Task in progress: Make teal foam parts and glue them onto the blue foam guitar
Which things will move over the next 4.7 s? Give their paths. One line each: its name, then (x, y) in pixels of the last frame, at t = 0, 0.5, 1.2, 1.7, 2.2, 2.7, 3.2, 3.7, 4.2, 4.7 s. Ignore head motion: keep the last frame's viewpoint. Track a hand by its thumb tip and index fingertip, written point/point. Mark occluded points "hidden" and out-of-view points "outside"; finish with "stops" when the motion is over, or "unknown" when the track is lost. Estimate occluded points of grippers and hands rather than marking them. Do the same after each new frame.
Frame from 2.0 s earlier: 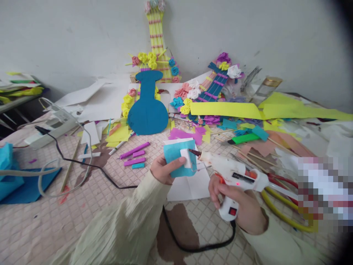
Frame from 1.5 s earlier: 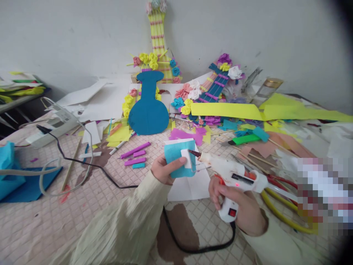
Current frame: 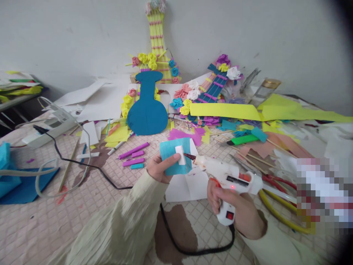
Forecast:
teal sheet with small white roll: (176, 156) (173, 154) (171, 152) (148, 137) (157, 143) (164, 149) (169, 153) (173, 153) (178, 156) (177, 158)
white hot glue gun: (230, 180) (228, 181) (225, 180) (224, 161) (199, 165) (200, 169) stops
thin wooden stick: (248, 160) (248, 160) (248, 160) (248, 160) (248, 160) (248, 160) (263, 149) (199, 164) (197, 162) (194, 164)
left hand: (180, 155)/(180, 151) (178, 153)/(177, 149) (173, 150)/(172, 144) (151, 135)/(147, 124) (158, 141)/(156, 131) (167, 148)/(165, 141) (172, 152)/(170, 144) (175, 153)/(174, 146) (179, 155)/(178, 149) (179, 156)/(179, 153)
right hand: (213, 187)/(221, 209) (212, 189)/(221, 212) (209, 190)/(217, 211) (212, 163)/(210, 170) (200, 165)/(206, 180) (254, 164)/(257, 166) (269, 157)/(264, 155) (201, 165)/(194, 153) (202, 169)/(193, 160) (200, 170)/(191, 162)

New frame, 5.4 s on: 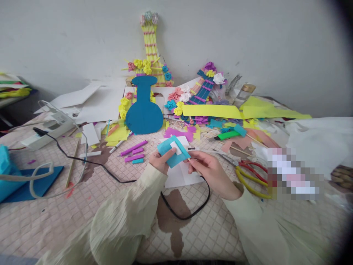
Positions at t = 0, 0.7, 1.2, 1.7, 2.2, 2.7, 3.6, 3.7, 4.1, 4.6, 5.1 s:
teal sheet with small white roll: (174, 151) (172, 153) (172, 153) (172, 153) (172, 153) (173, 153) (175, 154) (175, 155) (178, 157) (180, 160) (178, 158)
thin wooden stick: (186, 152) (182, 151) (183, 152) (183, 151) (183, 148) (181, 150) (220, 143) (221, 143) (217, 139) (218, 148) (218, 148)
left hand: (175, 149)/(174, 147) (177, 149)/(174, 147) (178, 150)/(174, 147) (177, 149)/(175, 147) (176, 149)/(175, 146) (175, 149)/(175, 147) (178, 151)/(177, 147) (179, 152)/(178, 148) (182, 155)/(181, 150) (184, 157)/(183, 153) (182, 154)/(182, 151)
right hand: (191, 160)/(184, 154) (188, 163)/(185, 158) (188, 165)/(185, 159) (189, 164)/(186, 158) (194, 159)/(188, 154) (191, 164)/(186, 157) (223, 146)/(217, 142) (226, 146)/(221, 141) (223, 140)/(218, 135) (195, 163)/(182, 150) (198, 166)/(184, 156)

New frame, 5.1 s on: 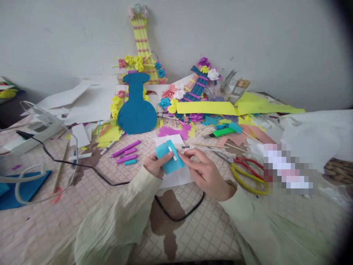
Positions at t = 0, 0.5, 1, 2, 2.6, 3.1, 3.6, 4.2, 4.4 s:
teal sheet with small white roll: (170, 158) (174, 159) (176, 164) (176, 163) (179, 171) (182, 170) (179, 166) stops
left hand: (174, 153)/(174, 150) (176, 156)/(178, 153) (180, 161)/(181, 156) (179, 159)/(180, 155) (182, 168)/(186, 162) (187, 167)/(190, 165) (184, 163)/(184, 160) (184, 164)/(183, 157) (183, 162)/(183, 156)
right hand: (191, 165)/(175, 155) (193, 159)/(187, 159) (191, 164)/(178, 153) (192, 164)/(182, 150) (196, 157)/(192, 166) (190, 160)/(193, 168) (188, 163)/(190, 162) (191, 164)/(185, 158) (194, 165)/(185, 152)

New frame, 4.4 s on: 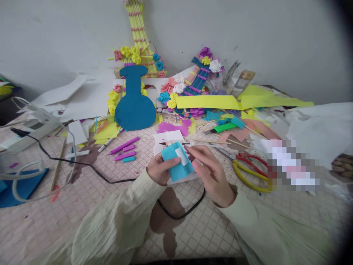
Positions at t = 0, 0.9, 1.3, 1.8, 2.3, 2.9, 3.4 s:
right hand: (194, 163)/(184, 149) (183, 174)/(178, 152) (181, 179)/(178, 152) (185, 180)/(177, 152) (194, 170)/(185, 146) (190, 162)/(183, 151) (196, 153)/(191, 152)

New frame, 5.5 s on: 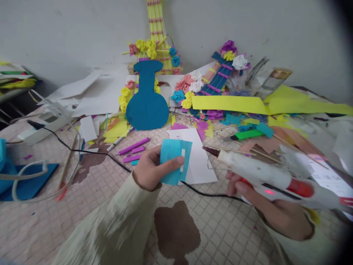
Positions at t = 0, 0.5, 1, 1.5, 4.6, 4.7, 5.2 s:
teal sheet with small white roll: (175, 161) (177, 164) (180, 167) (179, 167) (174, 159) (174, 157) (153, 148)
white hot glue gun: (270, 183) (262, 187) (258, 189) (258, 189) hidden (254, 158) (204, 150)
left hand: (186, 159)/(181, 157) (186, 161)/(183, 161) (191, 166)/(187, 162) (191, 165)/(186, 162) (184, 154)/(179, 153) (182, 152)/(178, 151) (160, 141)/(156, 139)
right hand: (236, 184)/(230, 184) (234, 189)/(223, 181) (232, 190)/(228, 191) (234, 188)/(235, 197) unknown

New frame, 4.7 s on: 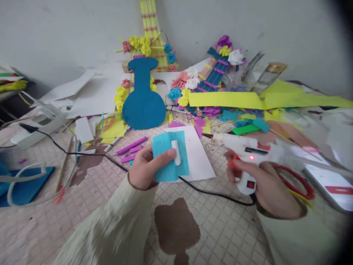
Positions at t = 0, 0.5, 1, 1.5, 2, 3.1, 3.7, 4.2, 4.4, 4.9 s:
teal sheet with small white roll: (170, 155) (149, 147) (145, 142) (163, 150) (175, 155) (179, 159) stops
white hot glue gun: (249, 153) (201, 147) (196, 145) stops
thin wooden stick: hidden hidden hidden (234, 138) (209, 161) (197, 161) (193, 159) (193, 163) (193, 164) (195, 168)
left hand: (178, 150)/(175, 149) (156, 139)/(152, 137) (147, 134)/(146, 127) (167, 146)/(164, 139) (177, 150)/(179, 140) (182, 152)/(182, 145) (182, 152)/(183, 147) (183, 153)/(183, 148) stops
right hand: (232, 159)/(227, 162) (198, 150)/(200, 154) (217, 142)/(217, 149) (229, 142)/(226, 144) (208, 161)/(198, 148) (206, 169)/(197, 158) (208, 170)/(194, 161) (207, 172)/(196, 164) (206, 174)/(194, 165) (206, 179)/(193, 169)

